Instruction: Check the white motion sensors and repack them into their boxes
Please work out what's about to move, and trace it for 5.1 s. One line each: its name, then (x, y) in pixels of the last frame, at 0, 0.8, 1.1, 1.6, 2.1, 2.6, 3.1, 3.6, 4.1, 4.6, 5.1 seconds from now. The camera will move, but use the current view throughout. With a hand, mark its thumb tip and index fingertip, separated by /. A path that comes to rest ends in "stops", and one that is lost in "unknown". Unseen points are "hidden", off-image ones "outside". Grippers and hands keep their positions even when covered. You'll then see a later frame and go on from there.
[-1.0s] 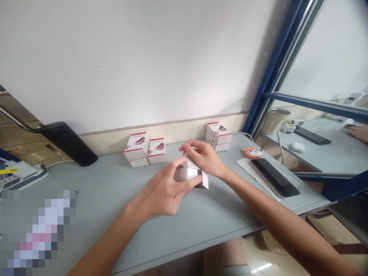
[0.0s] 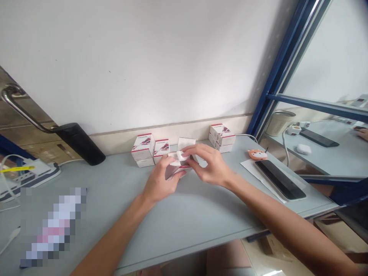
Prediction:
white and red sensor box: (182, 164) (178, 163) (177, 159) (182, 163) (183, 165) (186, 169) (185, 171) (173, 144) (159, 143) stops
white and red sensor box: (223, 133) (223, 133) (223, 133) (223, 133) (223, 133) (223, 133) (223, 133) (223, 133) (223, 133) (221, 132) (188, 143)
small white mounting bracket: (182, 156) (180, 157) (183, 159) (188, 162) (184, 157) hidden hidden hidden hidden hidden hidden
left hand: (181, 171)/(176, 162) (174, 165)/(178, 155) (175, 167)/(182, 161) (179, 169)/(185, 165) (184, 168)/(168, 151) (185, 169)/(183, 157) (184, 171)/(179, 158) (154, 151)/(144, 142) (143, 154)/(140, 147) (149, 156)/(145, 145) (192, 141)/(187, 135)
right hand: (190, 161)/(185, 157) (204, 158)/(203, 159) (188, 156)/(186, 157) (193, 156)/(191, 159) (192, 149)/(192, 142) (189, 155)/(190, 142) (189, 164)/(185, 161) (177, 155)/(179, 141) (157, 156)/(153, 144) (208, 134)/(212, 126) (204, 138)/(196, 141)

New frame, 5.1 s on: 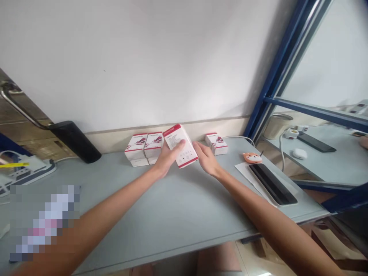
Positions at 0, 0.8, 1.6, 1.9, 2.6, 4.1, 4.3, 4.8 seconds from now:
white and red sensor box: (181, 146) (195, 173) (172, 163) (174, 164) (187, 154) hidden hidden (181, 158)
white motion sensor with antenna: hidden hidden hidden hidden (198, 143) (177, 161) (177, 160) (182, 165)
clear plastic bag: hidden hidden hidden hidden (199, 142) (210, 142) (195, 157) (200, 156)
left hand: (184, 143)/(180, 137) (191, 184)/(193, 167) (176, 170)/(176, 159) (177, 172)/(178, 171) (187, 165)/(182, 140) (179, 165)/(187, 158) (169, 155)/(185, 156) (175, 161)/(186, 157)
right hand: (196, 141)/(189, 144) (189, 144)/(190, 154) (185, 156)/(186, 155) (180, 158)/(181, 158) (218, 128)/(214, 130) (210, 138)/(208, 135) (199, 158)/(192, 154) (189, 145)/(182, 157)

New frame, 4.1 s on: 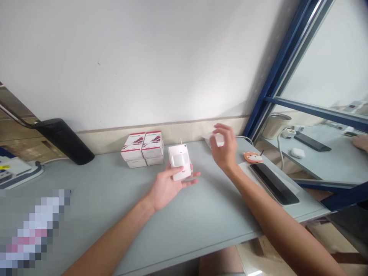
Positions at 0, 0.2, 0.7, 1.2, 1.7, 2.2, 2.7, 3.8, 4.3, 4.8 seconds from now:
white motion sensor with antenna: (179, 161) (179, 159) (184, 165) (189, 179) (195, 190) (197, 192) (194, 188) (184, 179) (170, 163) (175, 175)
clear plastic bag: (216, 140) (199, 156) (205, 155) (215, 152) (215, 152) (215, 152) (215, 152) hidden hidden (217, 135)
left hand: (182, 165)/(189, 157) (171, 154)/(188, 155) (178, 160)/(188, 157) (186, 174)/(197, 182) (189, 183)/(202, 185) (191, 186)/(201, 178) (189, 180)/(196, 174) (179, 174)/(188, 165) (164, 160)/(174, 153) (170, 168)/(177, 164)
right hand: (213, 137)/(211, 134) (200, 158)/(193, 153) (192, 144)/(185, 156) (229, 118)/(222, 126) (243, 114)/(239, 124) (240, 118)/(237, 125) (236, 117)/(226, 132) (200, 140)/(191, 154) (194, 160)/(186, 145) (223, 132)/(222, 133)

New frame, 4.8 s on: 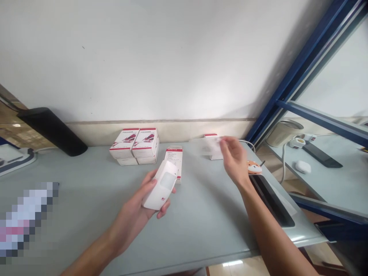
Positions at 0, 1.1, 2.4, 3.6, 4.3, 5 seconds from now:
white motion sensor with antenna: (161, 186) (188, 186) (188, 162) (182, 174) (158, 164) (180, 161)
clear plastic bag: (212, 147) (209, 155) (185, 157) (182, 175) (161, 168) (181, 165)
left hand: (155, 178)/(166, 171) (183, 179)/(194, 179) (185, 181)/(172, 161) (189, 185)/(184, 173) (154, 158)/(159, 146) (173, 175)/(169, 157)
right hand: (221, 141)/(219, 142) (223, 142)/(220, 145) (184, 173)/(181, 157) (182, 192)/(184, 179) (179, 162)/(180, 160) (195, 147)/(195, 153)

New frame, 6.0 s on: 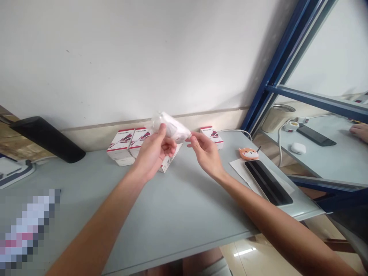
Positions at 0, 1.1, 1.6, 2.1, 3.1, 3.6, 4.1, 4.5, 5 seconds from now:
white and red sensor box: (141, 140) (141, 140) (141, 140) (141, 140) (141, 140) (141, 140) (139, 142) (127, 144) (126, 144)
white and red sensor box: (168, 158) (172, 150) (166, 153) (179, 155) (171, 161) (174, 141) (157, 147) (148, 148) (148, 147)
white and red sensor box: (121, 143) (121, 143) (121, 143) (121, 143) (121, 143) (121, 143) (117, 144) (106, 145) (105, 147)
white and red sensor box: (125, 160) (125, 160) (125, 160) (125, 160) (125, 160) (125, 160) (124, 161) (116, 163) hidden
white and red sensor box: (142, 157) (142, 157) (142, 157) (142, 157) (142, 157) (141, 159) (140, 160) (130, 161) (130, 161)
white motion sensor with antenna: (171, 129) (182, 144) (176, 144) hidden hidden hidden hidden hidden hidden
clear plastic bag: (170, 128) (183, 143) (178, 143) hidden hidden hidden hidden hidden hidden
left hand: (168, 125)/(171, 140) (180, 152)/(172, 138) (174, 156)/(167, 146) (181, 157)/(178, 151) (182, 161)/(170, 151) (151, 149)/(145, 143) (107, 152)/(108, 147) (97, 153)/(100, 150) (105, 153)/(92, 150)
right hand: (192, 136)/(187, 137) (184, 149)/(187, 132) (186, 142)/(183, 147) (176, 156)/(187, 142) (181, 156)/(182, 157) (179, 159)/(182, 140) (165, 159)/(153, 150) (155, 160)/(144, 152) (157, 158)/(148, 148)

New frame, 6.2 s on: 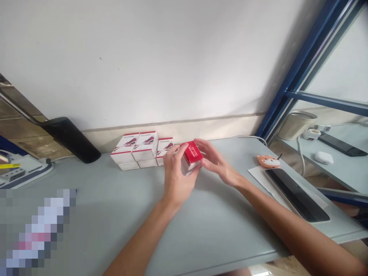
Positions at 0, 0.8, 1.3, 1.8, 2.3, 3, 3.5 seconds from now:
white and red sensor box: (191, 156) (193, 157) (195, 164) (193, 156) (192, 158) (191, 159) (189, 165)
small white mounting bracket: hidden hidden (195, 159) (215, 130) (210, 160) (210, 160) hidden
left hand: (196, 163)/(186, 144) (196, 164)/(191, 150) (194, 166)/(196, 148) (192, 163)/(188, 143) (192, 165)/(192, 144) (191, 164)/(187, 140) (188, 169)/(195, 146)
right hand: (197, 164)/(193, 145) (214, 152)/(199, 148) (201, 164)/(202, 163) (214, 138)/(212, 134) (215, 148)/(208, 143) (201, 163)/(193, 158) (200, 173)/(195, 174)

